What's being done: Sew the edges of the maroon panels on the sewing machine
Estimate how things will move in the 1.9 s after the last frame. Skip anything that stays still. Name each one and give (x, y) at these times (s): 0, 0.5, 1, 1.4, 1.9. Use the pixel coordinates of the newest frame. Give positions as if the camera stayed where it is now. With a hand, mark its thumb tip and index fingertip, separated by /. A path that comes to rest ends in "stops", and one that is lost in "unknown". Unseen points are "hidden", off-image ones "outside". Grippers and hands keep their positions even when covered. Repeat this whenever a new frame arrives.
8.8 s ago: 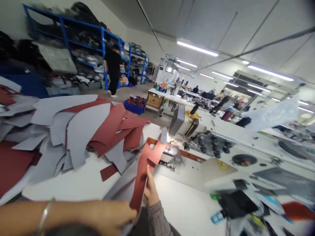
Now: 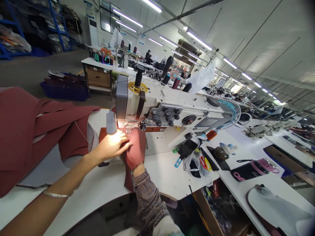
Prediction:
maroon and grey fabric panel: (134, 148) (134, 145) (134, 140) (132, 137) (133, 134)
left hand: (130, 144)/(129, 141) (131, 144)/(128, 141) (133, 150)/(129, 145) (129, 143)/(130, 141) (123, 139)/(129, 137)

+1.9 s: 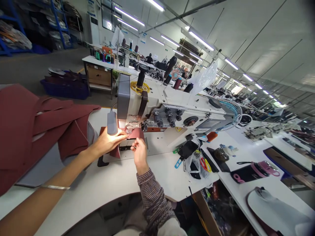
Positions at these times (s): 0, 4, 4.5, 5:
maroon and grey fabric panel: (134, 134) (110, 144) stops
maroon and grey fabric panel: hidden (138, 210) (143, 206) (139, 186)
left hand: (124, 139)/(130, 137) (129, 166)/(127, 163) (144, 150)/(142, 154) (132, 139)/(132, 138)
right hand: (137, 137)/(137, 140) (147, 163)/(144, 160) (155, 149)/(151, 148) (145, 134)/(144, 136)

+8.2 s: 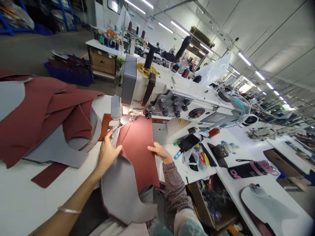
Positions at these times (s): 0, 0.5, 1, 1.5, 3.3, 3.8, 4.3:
maroon and grey fabric panel: (132, 164) (132, 164) (122, 176) (118, 178) (134, 155) stops
left hand: (121, 144)/(113, 132) (124, 155)/(111, 141) (102, 166)/(108, 163) unknown
right hand: (148, 146)/(144, 143) (148, 153)/(143, 150) (151, 149)/(145, 150) (151, 147)/(145, 148) (152, 150)/(152, 146) (151, 136)/(151, 139) (156, 135)/(151, 139)

